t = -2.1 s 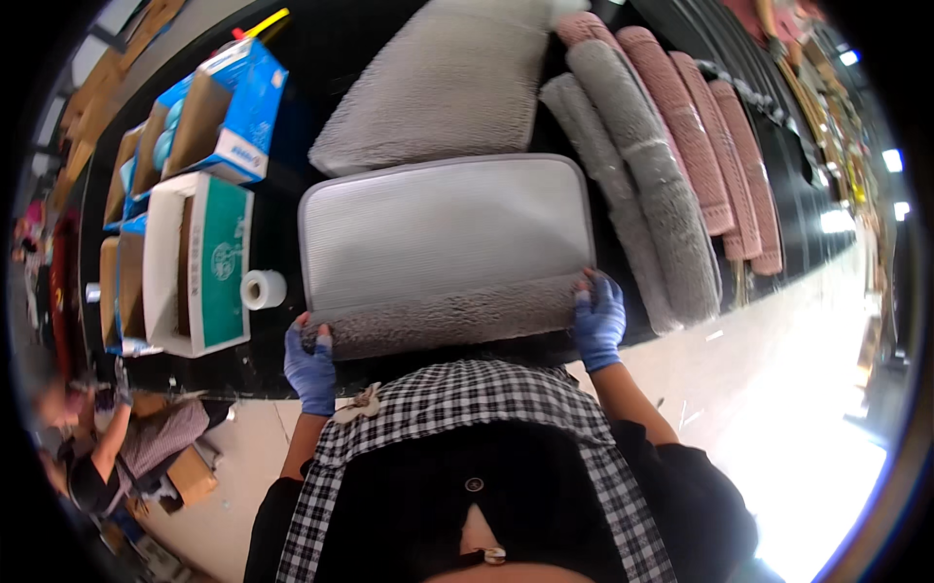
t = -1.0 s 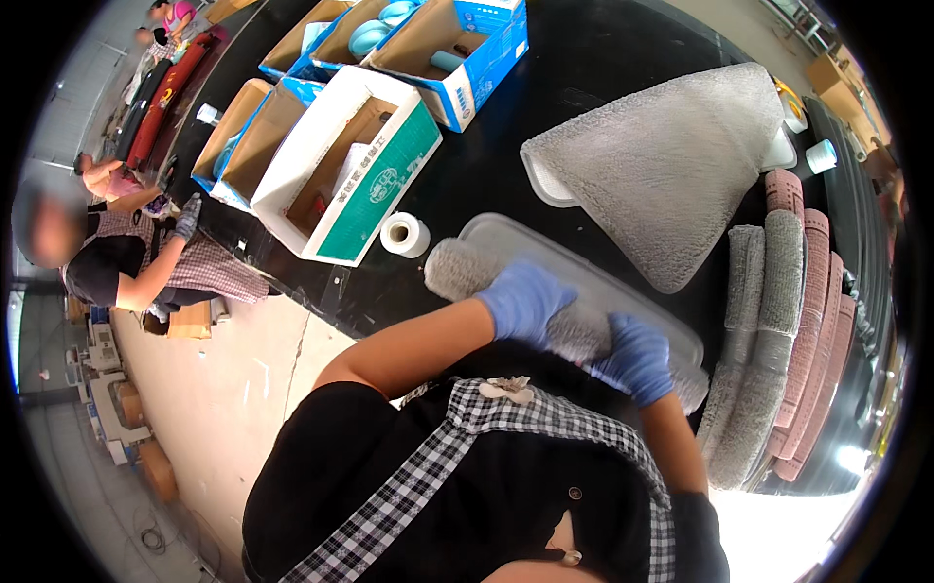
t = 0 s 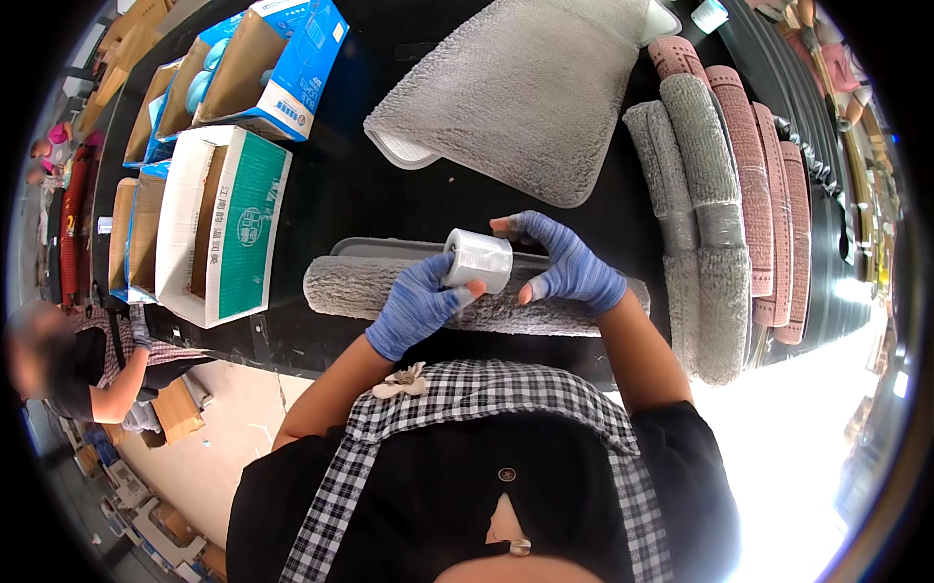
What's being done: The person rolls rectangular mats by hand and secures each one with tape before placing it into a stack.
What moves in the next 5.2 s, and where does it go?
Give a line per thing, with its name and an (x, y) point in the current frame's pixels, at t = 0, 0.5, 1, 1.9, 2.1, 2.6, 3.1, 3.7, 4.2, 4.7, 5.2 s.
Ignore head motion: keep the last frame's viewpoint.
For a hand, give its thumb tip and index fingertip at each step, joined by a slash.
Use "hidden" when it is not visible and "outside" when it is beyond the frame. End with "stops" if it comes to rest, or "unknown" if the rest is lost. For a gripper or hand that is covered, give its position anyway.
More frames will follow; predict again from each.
grey plush mat: (479, 299) (478, 303) (476, 293) (503, 213) (507, 199) (506, 231) (519, 218) (523, 243) (526, 240) (521, 256) (512, 243)
roll of clear wrapping tape: (477, 261) (479, 265) (469, 257) (462, 261) (460, 247) (456, 269) (470, 255) (468, 276) (477, 279) (479, 294) (499, 294)
left hand: (481, 289)/(476, 269) (481, 296)/(479, 281) (460, 249)/(482, 265) (467, 283)/(462, 267) (461, 266)/(458, 259) (451, 287)/(455, 285) (466, 279)/(466, 284) (455, 289)/(463, 290) (468, 298)/(474, 295) (475, 307)/(482, 303) (500, 306)/(508, 295)
right hand: (511, 303)/(498, 232) (499, 231)/(498, 225) (511, 270)/(513, 243) (475, 227)/(483, 185) (466, 218)/(479, 188) (463, 245)/(483, 201) (487, 218)/(510, 187) (476, 256)/(504, 215) (484, 254)/(507, 214) (493, 271)/(519, 229) (534, 243)/(549, 201)

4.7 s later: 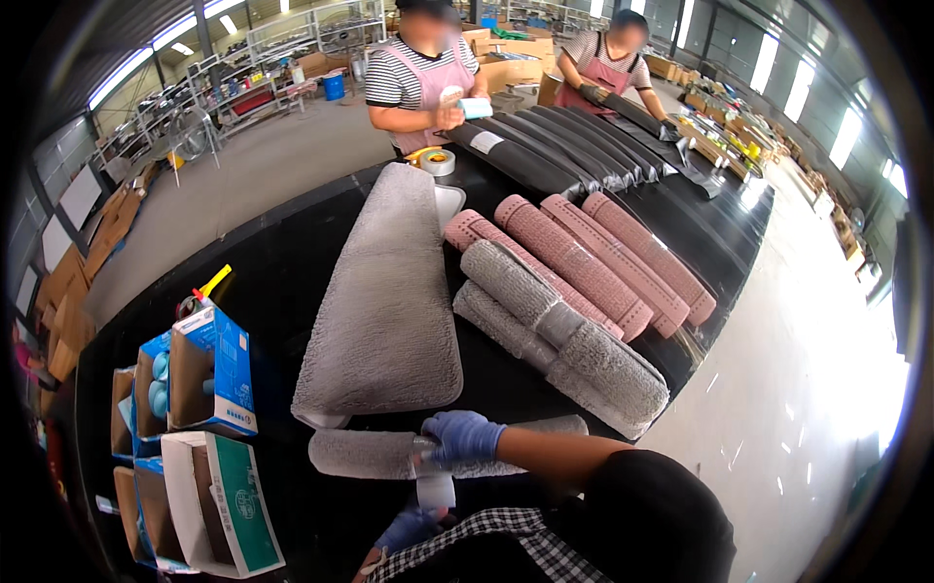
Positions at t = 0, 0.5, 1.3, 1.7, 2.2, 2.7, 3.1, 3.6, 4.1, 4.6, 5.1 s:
grey plush mat: (442, 450) (429, 446) (440, 409) (474, 419) (589, 264) (602, 287) stops
grey plush mat: (387, 299) (387, 299) (387, 299) (387, 299) (373, 309) (350, 325) (384, 384) (354, 386) (365, 382) (370, 395) (378, 408)
roll of clear wrapping tape: (435, 491) (446, 483) (461, 489) (303, 506) (300, 508) (300, 508) (300, 508) (300, 508) (300, 508) (300, 508) (285, 527)
left hand: (436, 501)/(445, 496) (452, 490)/(458, 480) (460, 504)/(452, 465) (325, 509)/(300, 504) (419, 412)/(407, 379) (238, 378)/(250, 364) (304, 530)/(304, 521) (377, 525)/(372, 522) (429, 519)/(414, 508) (303, 512)/(278, 498) (274, 529)/(265, 517)
right hand: (427, 471)/(431, 434) (442, 437)/(435, 404) (444, 434)/(439, 388) (482, 457)/(478, 392) (596, 296)/(610, 257) (499, 360)/(508, 332) (444, 424)/(456, 390) (451, 400)/(450, 372) (466, 489)/(455, 475) (469, 486)/(469, 470) (469, 490)/(465, 471)

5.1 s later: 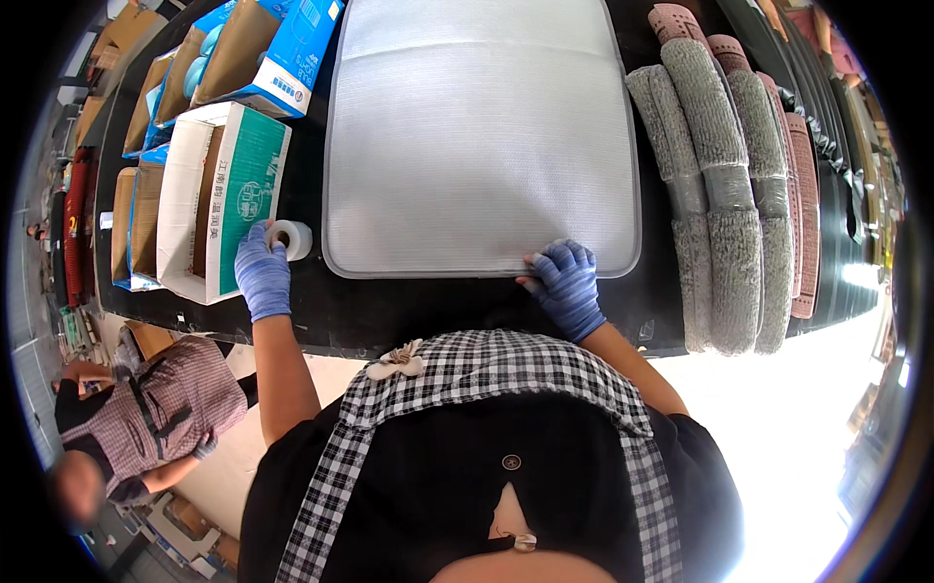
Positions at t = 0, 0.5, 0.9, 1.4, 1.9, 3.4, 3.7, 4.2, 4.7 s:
grey plush mat: (482, 131) (482, 130) (481, 126) (480, 128) (480, 127) (481, 115) (474, 113) (476, 106) (475, 104)
left hand: (275, 241)/(270, 223) (465, 259)/(452, 252) (468, 260)/(460, 252) (449, 263)/(457, 247) (453, 254)/(454, 236) (411, 203)/(382, 204) (412, 219)/(398, 213) (402, 186)/(389, 183) (404, 202)/(394, 190)
right hand: (521, 282)/(533, 259) (516, 264)/(538, 242) (515, 251)/(539, 234) (516, 264)/(526, 253) (516, 256)/(527, 237) (563, 196)/(589, 192) (564, 213)/(584, 207) (563, 170)/(587, 167) (550, 204)/(577, 180)

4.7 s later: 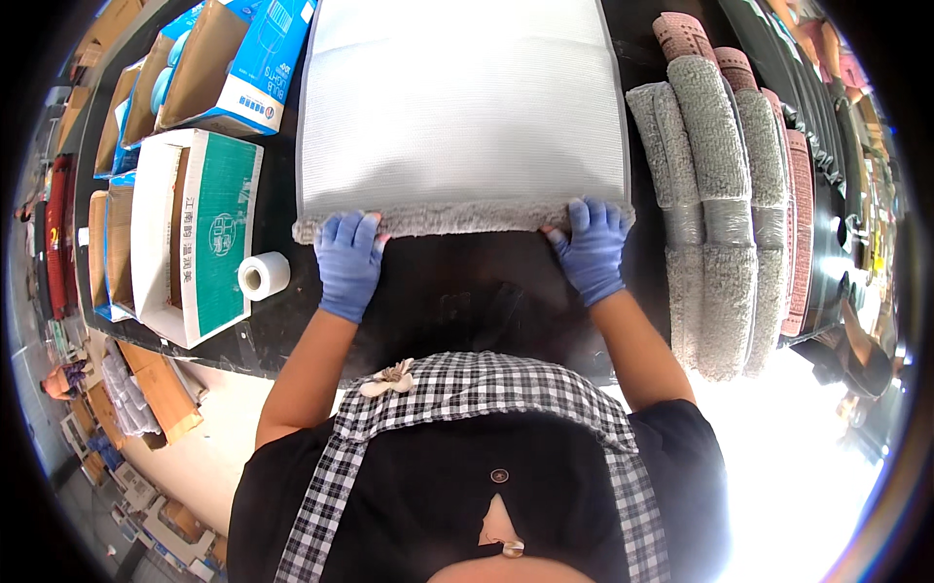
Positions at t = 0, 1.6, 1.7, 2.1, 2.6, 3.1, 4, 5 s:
grey plush mat: (461, 117) (466, 128) (464, 127) (469, 116) (465, 83) (452, 79) (475, 137) (477, 228)
left hand: (386, 227)/(375, 215) (388, 212)/(368, 209) (396, 225)/(377, 216) (412, 215)/(393, 205) (434, 177)/(415, 160) (462, 192)/(441, 165) (477, 222)/(464, 170) (441, 296)/(430, 241)
right hand: (540, 227)/(569, 202) (529, 219)/(564, 199) (529, 219)/(563, 199) (518, 238)/(541, 223) (508, 182)/(526, 162) (503, 180)/(524, 149) (495, 198)/(512, 170) (470, 303)/(485, 243)

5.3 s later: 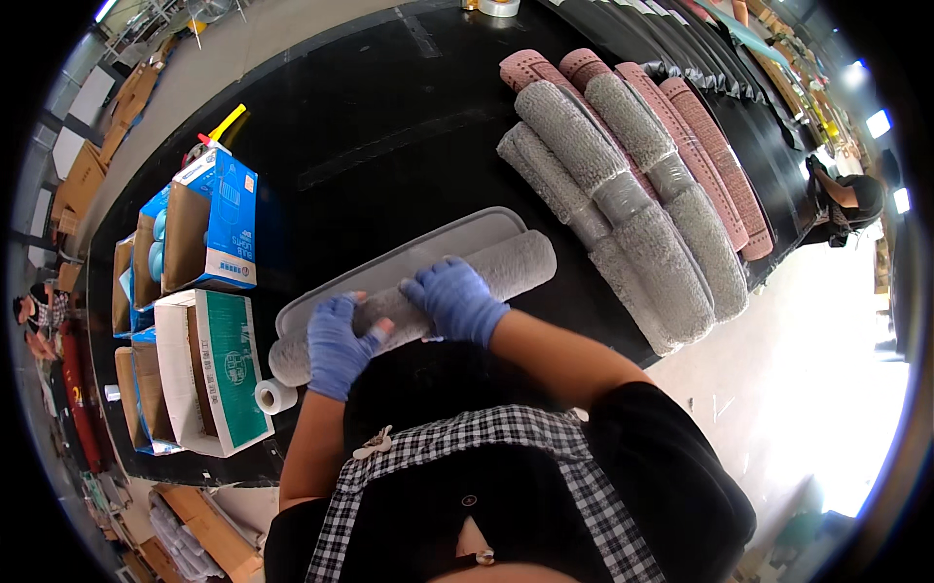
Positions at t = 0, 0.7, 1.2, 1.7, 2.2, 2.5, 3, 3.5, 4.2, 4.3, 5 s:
grey plush mat: (409, 299) (405, 331) (405, 341) (412, 339) (429, 332) (410, 332) (408, 327) (404, 309) (385, 258) (385, 243) (397, 258)
roll of clear wrapping tape: (274, 395) (272, 390) (392, 317) (390, 309) (384, 338) (411, 383) (410, 384) (414, 378) (397, 302) (396, 288) (404, 301)
left hand: (383, 329)/(354, 297) (283, 401)/(268, 398) (397, 339)/(390, 316) (395, 323)/(395, 313) (384, 361)/(397, 340) (412, 404)/(410, 380) (410, 314)/(386, 301) (397, 376)/(423, 383) (397, 301)/(407, 307) (397, 289)/(405, 295) (408, 311)/(413, 309)
right hand: (422, 333)/(404, 286) (430, 357)/(429, 310) (420, 347)/(402, 277) (399, 287)/(391, 283) (408, 291)/(405, 289) (408, 302)/(407, 298) (436, 310)/(424, 282) (452, 318)/(427, 274) (400, 265)/(406, 229) (395, 245)/(408, 207) (399, 245)/(406, 209)

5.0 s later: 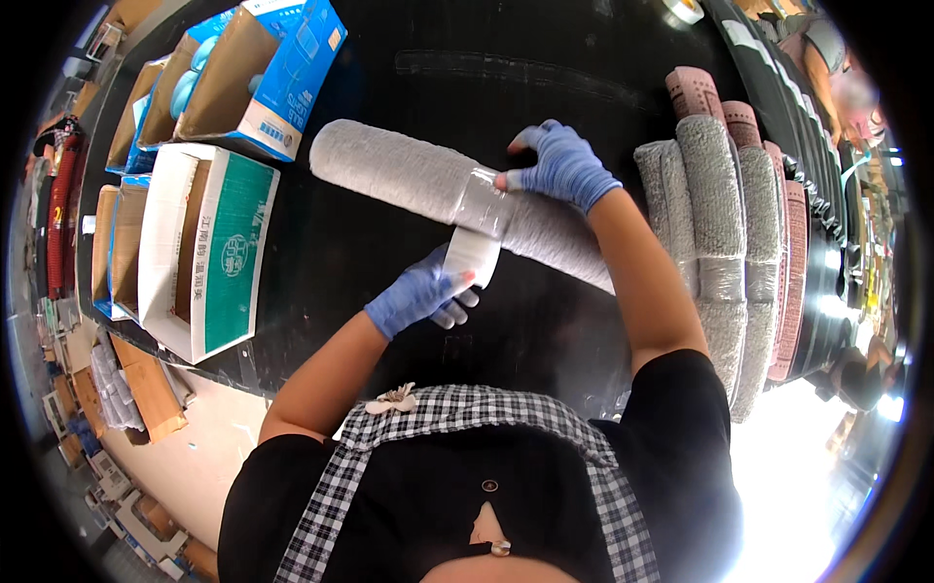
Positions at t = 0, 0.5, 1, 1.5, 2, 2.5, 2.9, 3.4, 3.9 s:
grey plush mat: (760, 281) (760, 281) (760, 281) (760, 281) (760, 281) (760, 281) (760, 281) (760, 281) (729, 284)
grey plush mat: (483, 203) (489, 221) (493, 220) (490, 253) (469, 274) (519, 213) (523, 250) (768, 305) (688, 276)
roll of clear wrapping tape: (471, 257) (473, 276) (475, 273) (465, 295) (446, 322) (483, 277) (343, 261) (333, 302) (333, 302)
rolled grey plush mat: (719, 277) (719, 277) (719, 277) (719, 277) (719, 277) (719, 277) (719, 277) (719, 277) (681, 223)
rolled grey plush mat: (679, 262) (679, 262) (679, 262) (679, 262) (679, 262) (679, 262) (679, 262) (679, 262) (659, 222)
left hand: (474, 273)/(471, 263) (477, 291)/(473, 275) (478, 290)/(476, 276) (465, 311)/(463, 290) (451, 336)/(453, 313) (483, 305)/(485, 266) (366, 266)/(340, 241) (534, 358)/(529, 307) (645, 232)/(624, 242)
right hand: (496, 193)/(515, 154) (496, 203)/(509, 171) (508, 225)/(516, 175) (500, 251)/(510, 197) (494, 287)/(493, 230) (477, 237)/(520, 175) (498, 273)/(530, 213) (777, 319)/(797, 280) (734, 305)/(739, 280)

